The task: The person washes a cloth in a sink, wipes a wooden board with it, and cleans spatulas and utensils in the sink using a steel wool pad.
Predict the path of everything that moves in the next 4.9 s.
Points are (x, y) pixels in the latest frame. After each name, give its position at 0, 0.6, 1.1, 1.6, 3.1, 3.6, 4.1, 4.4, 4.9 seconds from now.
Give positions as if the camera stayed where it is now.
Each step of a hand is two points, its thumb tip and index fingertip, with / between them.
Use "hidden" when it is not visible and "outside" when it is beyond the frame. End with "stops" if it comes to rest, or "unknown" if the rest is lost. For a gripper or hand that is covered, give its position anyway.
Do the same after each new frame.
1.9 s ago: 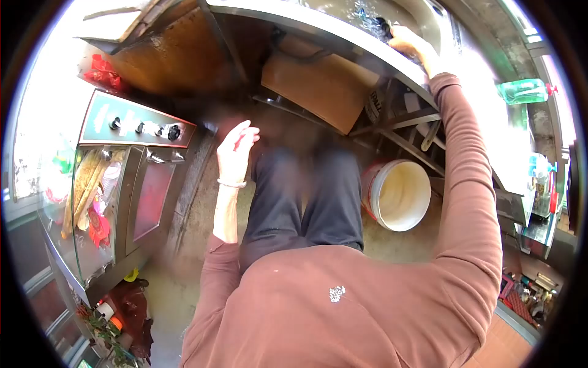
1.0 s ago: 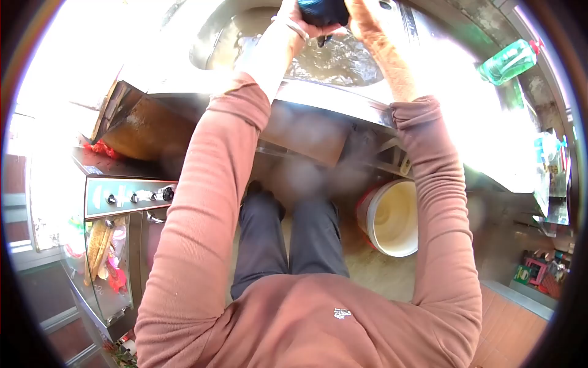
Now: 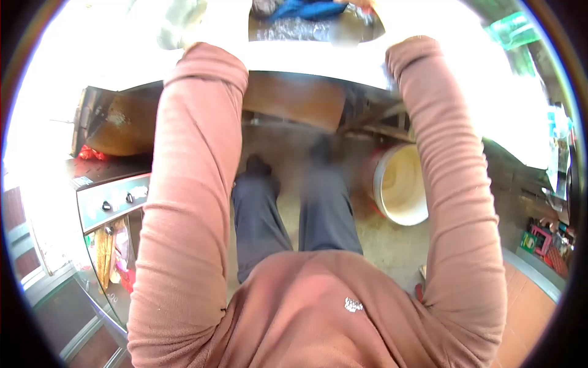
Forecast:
dark grey and blue cloth: (303, 9) (321, 5) outside outside hidden hidden hidden (151, 140) (258, 209)
white plastic bucket with red label: (401, 184) (401, 184) (401, 184) (401, 184) (401, 184) (401, 184) (401, 184) (411, 188) (410, 210)
right hand: (332, 2)/outside outside unknown

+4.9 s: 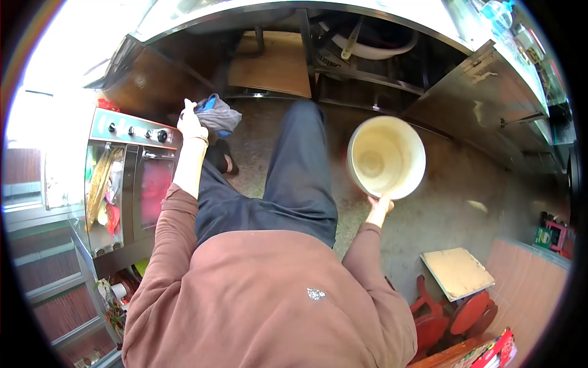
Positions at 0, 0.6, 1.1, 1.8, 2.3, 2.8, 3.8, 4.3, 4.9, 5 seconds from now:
dark grey and blue cloth: (217, 117) (246, 130) (261, 117) (253, 87) (258, 90) (255, 88) (257, 128) (256, 132) (250, 132) (250, 133)
white plastic bucket with red label: (386, 158) (354, 153) stops
left hand: (185, 98)/(195, 100) (225, 105)/(231, 110) (221, 97)/(243, 104) (252, 76)/(258, 81) (256, 80)/(260, 83) (272, 86)/(272, 88) (250, 112)/(256, 114) (249, 116)/(256, 118) (243, 117)/(249, 120) (242, 119)/(249, 121)
right hand: (385, 192)/(385, 192) (390, 206)/(396, 197) (258, 119)/(263, 108) (249, 86)/(256, 83) (254, 89)/(259, 86) (250, 88)/(255, 86) (337, 89)/(334, 79) (336, 104)/(335, 90) (333, 75)/(340, 68) (335, 71)/(342, 64)

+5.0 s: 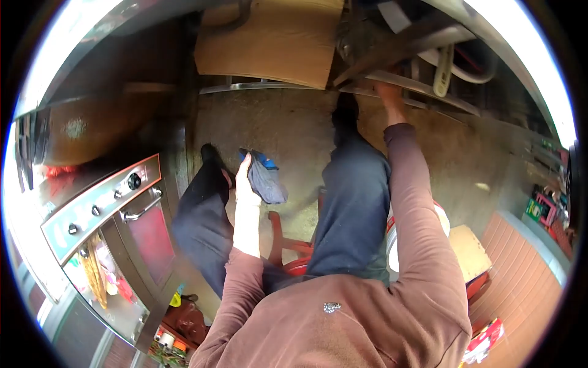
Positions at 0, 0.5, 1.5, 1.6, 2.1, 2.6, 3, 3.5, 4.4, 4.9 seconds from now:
dark grey and blue cloth: (265, 178) (256, 171) (257, 181) (248, 187) (205, 156) (196, 157) (201, 159) (194, 157) (195, 164) (239, 152)
wooden board: (268, 42) (268, 42) (268, 42) (268, 42) (267, 35) (272, 41) (263, 52) (271, 62) (261, 76) (270, 73)
left hand: (248, 156)/(257, 156) (239, 152)/(249, 151) (241, 156)/(251, 157) (232, 159)/(242, 159) (183, 136)/(196, 125) (178, 139)/(192, 131) (180, 137)/(193, 131) (171, 137)/(186, 133) (170, 142)/(183, 132) (222, 131)/(233, 128)
right hand: (374, 62)/(383, 52) (390, 62)/(398, 56) (394, 112)/(394, 109) (394, 129)/(388, 125) (299, 78)/(312, 73) (313, 72)/(320, 74) (288, 93)/(290, 88) (293, 116)/(299, 106) (260, 136)/(269, 119) (271, 131)/(278, 118)

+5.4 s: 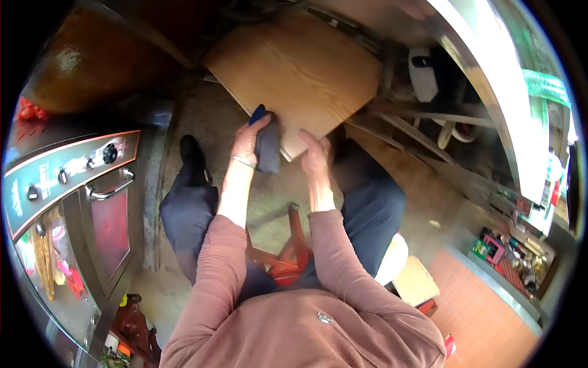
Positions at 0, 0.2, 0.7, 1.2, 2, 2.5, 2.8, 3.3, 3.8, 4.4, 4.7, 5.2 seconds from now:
dark grey and blue cloth: (266, 141) (273, 142) (279, 145) (254, 134) (255, 133) (257, 127) (245, 137) (246, 112) (252, 119) (250, 99) (256, 102) (267, 100)
wooden board: (294, 81) (294, 82) (290, 77) (289, 73) (285, 75) (288, 71) (295, 72) (295, 77) (287, 72) (271, 54) (274, 54) (278, 55)
left hand: (267, 117)/(270, 116) (277, 131)/(275, 127) (279, 133)/(277, 128) (254, 120)/(237, 114) (255, 121)/(253, 110) (258, 118)/(254, 107) (244, 117)/(237, 110) (248, 98)/(245, 94) (249, 106)/(244, 99) (247, 86)/(241, 82) (255, 88)/(250, 84) (268, 84)/(262, 82)
right hand: (303, 132)/(310, 119) (305, 138)/(312, 125) (313, 136)/(319, 120) (338, 98)/(338, 95) (333, 104)/(339, 93) (333, 100)/(328, 103) (330, 117)/(325, 118) (340, 107)/(332, 108) (350, 106)/(343, 108) (333, 79)/(326, 85) (336, 82)/(333, 87) (342, 73)/(343, 79)

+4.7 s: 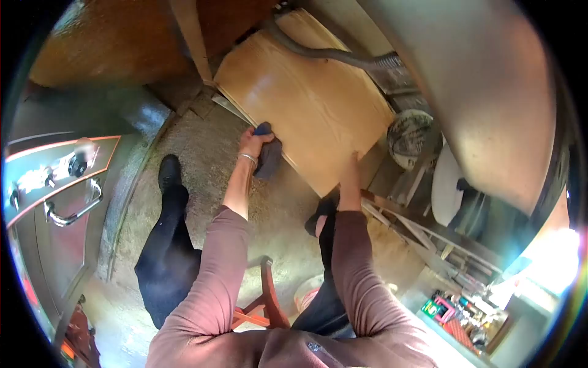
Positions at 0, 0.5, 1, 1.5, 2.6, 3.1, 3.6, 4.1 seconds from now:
dark grey and blue cloth: (267, 152) (281, 155) (274, 157) (297, 192) (288, 86) (235, 80) (330, 76) (303, 45)
left hand: (273, 136)/(266, 127) (289, 138)/(282, 130) (281, 141)/(270, 138) (279, 169)/(286, 171) (293, 141)/(286, 111) (289, 142)/(289, 121) (292, 146)/(293, 116) (295, 145)/(294, 117)
right hand: (354, 152)/(347, 154) (362, 143)/(359, 148) (350, 135)/(353, 137) (307, 184)/(312, 176) (286, 97)/(289, 80) (233, 89)/(227, 76) (328, 75)/(333, 68) (304, 35)/(305, 22)

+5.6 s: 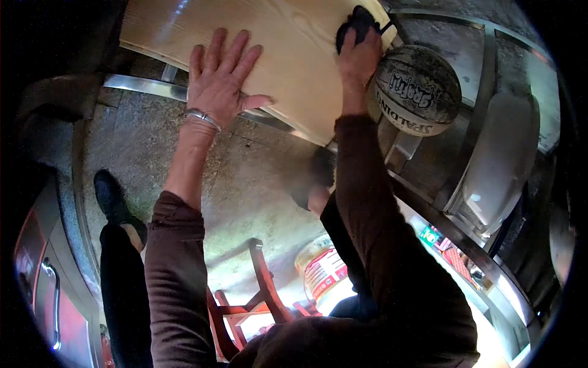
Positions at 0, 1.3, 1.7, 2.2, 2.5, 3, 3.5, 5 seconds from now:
dark grey and blue cloth: (357, 28) (109, 87) (145, 87) (252, 121) (255, 124) (101, 71) hidden (55, 141)
left hand: (272, 99)/(259, 46) (161, 238)/(166, 223) (141, 210)/(140, 194) (140, 216)/(139, 202) (122, 220)/(119, 207) (98, 230)/(94, 218) (74, 289)/(64, 274) (196, 348)/(176, 333)
right hand: (350, 32)/(371, 29) (115, 90)/(109, 64) (164, 106)/(148, 92) (265, 140)/(250, 126) (275, 146)/(256, 130) (107, 59)/(98, 34) unknown

